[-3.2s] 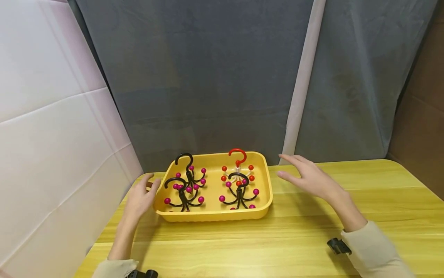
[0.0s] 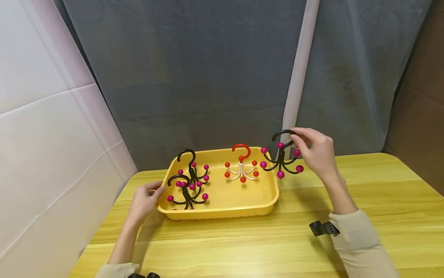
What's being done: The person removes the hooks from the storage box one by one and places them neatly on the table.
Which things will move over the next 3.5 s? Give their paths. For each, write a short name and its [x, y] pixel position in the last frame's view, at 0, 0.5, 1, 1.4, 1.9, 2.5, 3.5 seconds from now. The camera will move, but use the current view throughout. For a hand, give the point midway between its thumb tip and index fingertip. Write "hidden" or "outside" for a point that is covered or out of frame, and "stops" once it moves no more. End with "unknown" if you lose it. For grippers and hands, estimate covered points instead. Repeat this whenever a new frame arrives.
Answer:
black hook with pink balls: [281, 155] [293, 158] [300, 164] stops
right hand: [281, 135] [291, 136] [295, 143] [298, 145] [298, 145] [293, 138] [260, 145]

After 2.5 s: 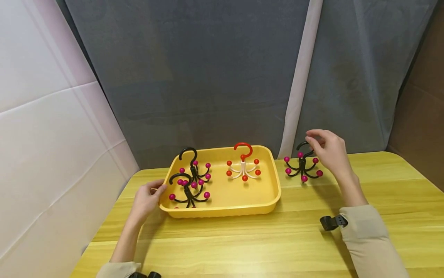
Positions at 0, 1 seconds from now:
right hand: [296, 137] [262, 144]

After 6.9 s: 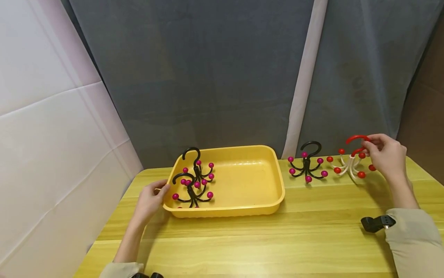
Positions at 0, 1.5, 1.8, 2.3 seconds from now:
right hand: [354, 141] [364, 132] [352, 127] [321, 130]

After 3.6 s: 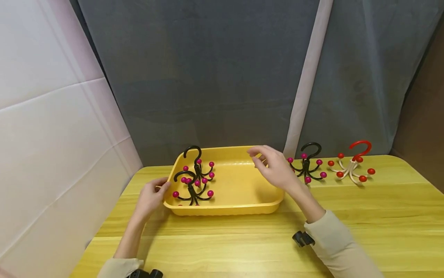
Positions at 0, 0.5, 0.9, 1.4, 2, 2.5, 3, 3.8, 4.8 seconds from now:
black hook with pink balls: [191, 190] [191, 190] [191, 190] [191, 190] [192, 189] [193, 181] [198, 173] [235, 167] [280, 171]
right hand: [240, 156] [212, 165] [193, 169] [182, 173] [183, 174] [186, 165] [192, 157] [232, 149] [279, 153]

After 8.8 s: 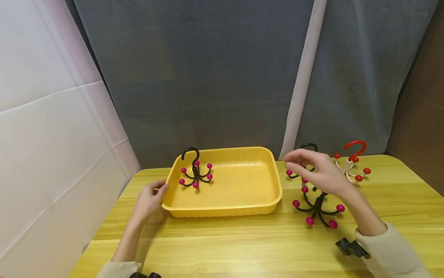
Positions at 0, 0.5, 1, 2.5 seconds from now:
right hand: [276, 164] [264, 162] [248, 160] [196, 141]

